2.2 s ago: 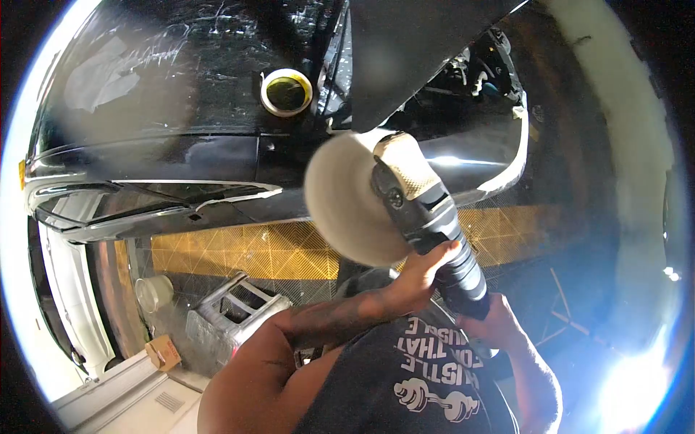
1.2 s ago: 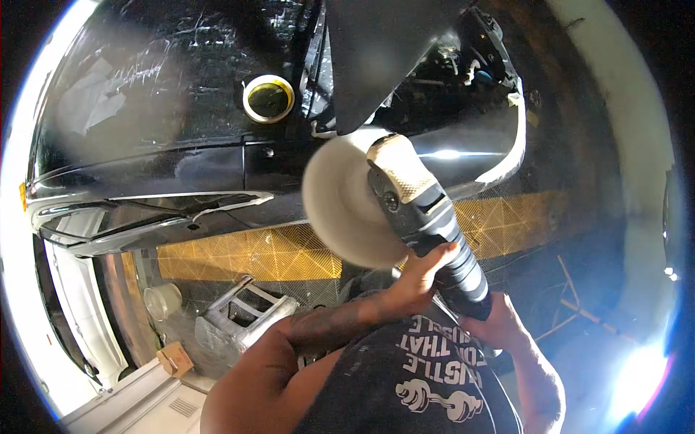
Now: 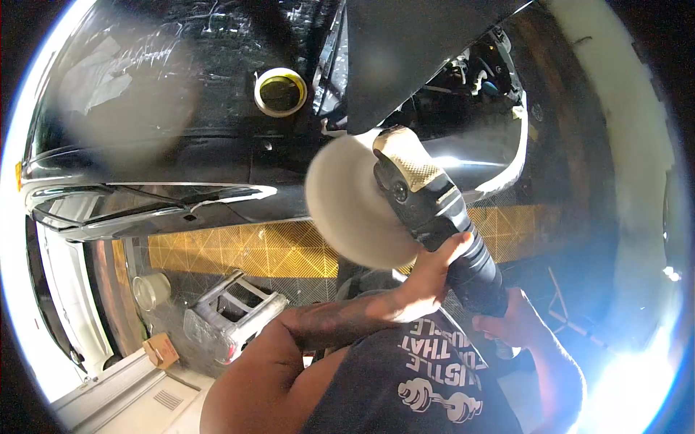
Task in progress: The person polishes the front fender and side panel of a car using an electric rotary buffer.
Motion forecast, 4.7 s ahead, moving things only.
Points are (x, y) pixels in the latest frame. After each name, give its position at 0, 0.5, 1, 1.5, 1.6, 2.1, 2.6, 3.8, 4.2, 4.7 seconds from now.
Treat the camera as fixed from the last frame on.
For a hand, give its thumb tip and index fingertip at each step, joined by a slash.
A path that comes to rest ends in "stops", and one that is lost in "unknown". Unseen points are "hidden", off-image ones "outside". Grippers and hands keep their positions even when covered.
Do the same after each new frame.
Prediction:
electric rotary buffer with white pad: (404, 206) (417, 202) (344, 222) (409, 209) (410, 204) (406, 207) (327, 218) (375, 220) (302, 215) (335, 213)
left hand: (465, 231)/(476, 235) (471, 227)/(485, 235) (406, 254)/(422, 254) (462, 240)/(472, 240) (463, 234)/(473, 235) (456, 248)/(470, 243) (384, 254)/(400, 245) (424, 261)/(431, 255) (351, 267)/(366, 253) (355, 279)/(359, 261)
right hand: (478, 323)/(489, 306) (484, 325)/(491, 314) (439, 329)/(445, 312) (469, 331)/(474, 318) (472, 330)/(478, 318) (469, 328)/(477, 318) (423, 323)/(432, 301) (437, 323)/(449, 307) (379, 320)/(387, 299) (344, 309)/(363, 296)

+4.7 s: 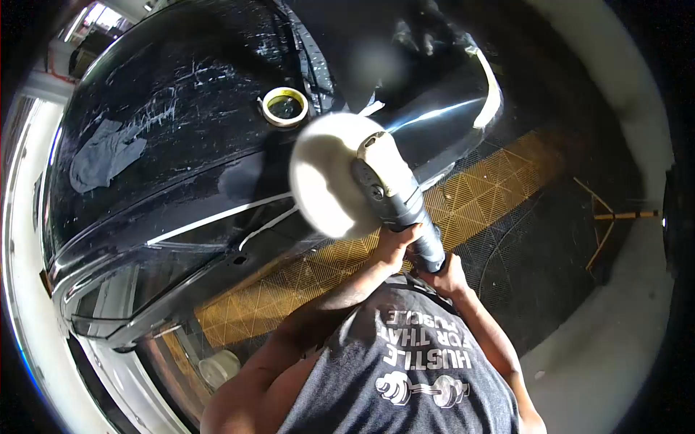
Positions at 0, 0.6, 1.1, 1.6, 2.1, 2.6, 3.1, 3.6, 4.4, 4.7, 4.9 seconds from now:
electric rotary buffer with white pad: (371, 187) (394, 187) (348, 195) (373, 190) (368, 196) (345, 213) (381, 191) (359, 200) (337, 213) (361, 200) (380, 196)
left hand: (417, 227)/(412, 214) (434, 227)/(429, 215) (398, 241)/(391, 226) (405, 242)/(403, 228) (399, 248)/(398, 236) (386, 264)/(385, 244) (414, 243)/(413, 227) (399, 250)/(399, 238) (385, 261)/(383, 241) (399, 252)/(396, 234) (410, 246)/(408, 231)
right hand: (419, 272)/(429, 255) (422, 266)/(426, 253) (389, 277)/(398, 262) (387, 280)/(395, 268) (387, 285)/(394, 270) (388, 294)/(394, 278) (404, 286)/(409, 276) (396, 290)/(402, 275) (385, 292)/(394, 271) (392, 286)/(398, 270) (399, 283)/(405, 270)

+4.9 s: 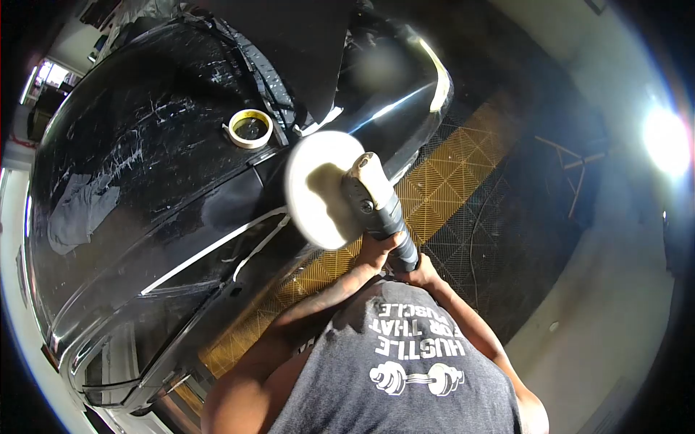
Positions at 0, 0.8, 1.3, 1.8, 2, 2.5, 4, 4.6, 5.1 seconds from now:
electric rotary buffer with white pad: (358, 195) (365, 183) (335, 209) (352, 197) (371, 177) (336, 213) (383, 182) (320, 224) (370, 190)
left hand: (400, 235)/(394, 221) (402, 227)/(398, 217) (381, 252)/(374, 232) (393, 237)/(388, 220) (405, 221)/(402, 213) (386, 250)/(378, 234) (415, 223)/(411, 215) (368, 258)/(363, 241) (409, 228)/(403, 216)
right hand: (397, 274)/(399, 261) (389, 265)/(392, 256) (380, 281)/(384, 267) (388, 273)/(390, 259) (392, 265)/(394, 255) (385, 279)/(386, 262) (397, 263)/(399, 258) (376, 290)/(378, 274) (400, 268)/(405, 263)

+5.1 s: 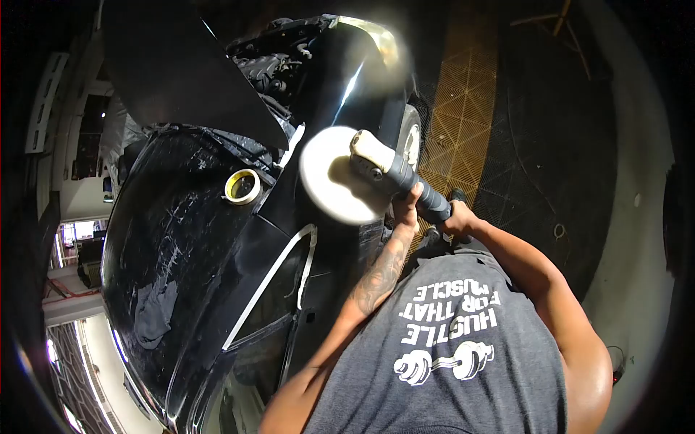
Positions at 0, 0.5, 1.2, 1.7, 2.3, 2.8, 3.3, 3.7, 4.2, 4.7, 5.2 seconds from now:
electric rotary buffer with white pad: (369, 174) (371, 155) (359, 215) (372, 170) (335, 228) (358, 183) (331, 236) (342, 190) (344, 197) (335, 228) (378, 143)
left hand: (418, 186)/(411, 178) (415, 174)/(411, 166) (405, 231)/(396, 218) (412, 191)/(412, 184) (388, 241)/(372, 225) (403, 204)/(399, 195) (387, 241)/(378, 229) (391, 210)/(385, 200) (396, 211)/(390, 202) (395, 232)/(387, 221) (417, 163)/(416, 160)
right hand: (440, 227)/(444, 219) (428, 220)/(432, 215) (430, 254)/(429, 240) (435, 229)/(437, 220) (416, 257)/(412, 242) (422, 243)/(420, 226) (418, 262)/(413, 241) (420, 245)/(421, 235) (423, 249)/(423, 232) (424, 258)/(421, 234) (433, 211)/(435, 207)

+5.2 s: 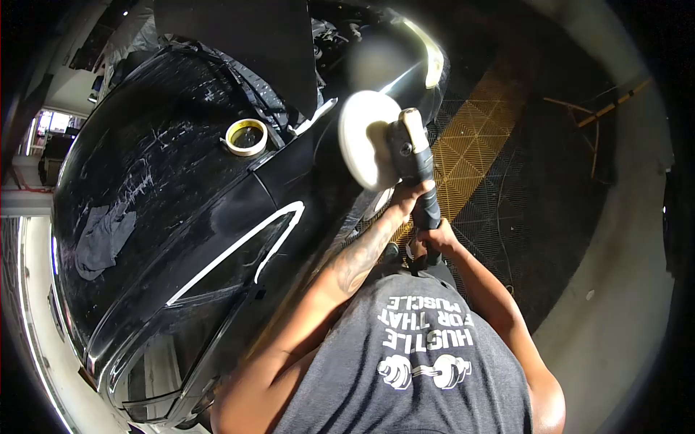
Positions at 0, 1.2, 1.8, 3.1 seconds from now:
electric rotary buffer with white pad: (397, 152) (367, 178) (355, 192) (379, 162)
left hand: (429, 187)/(425, 183) (409, 215)/(405, 206) (407, 220)/(397, 205) (431, 184)/(424, 179)
right hand: (420, 235)/(423, 232) (406, 255)/(410, 251) (413, 256)/(418, 246) (430, 225)/(432, 218)

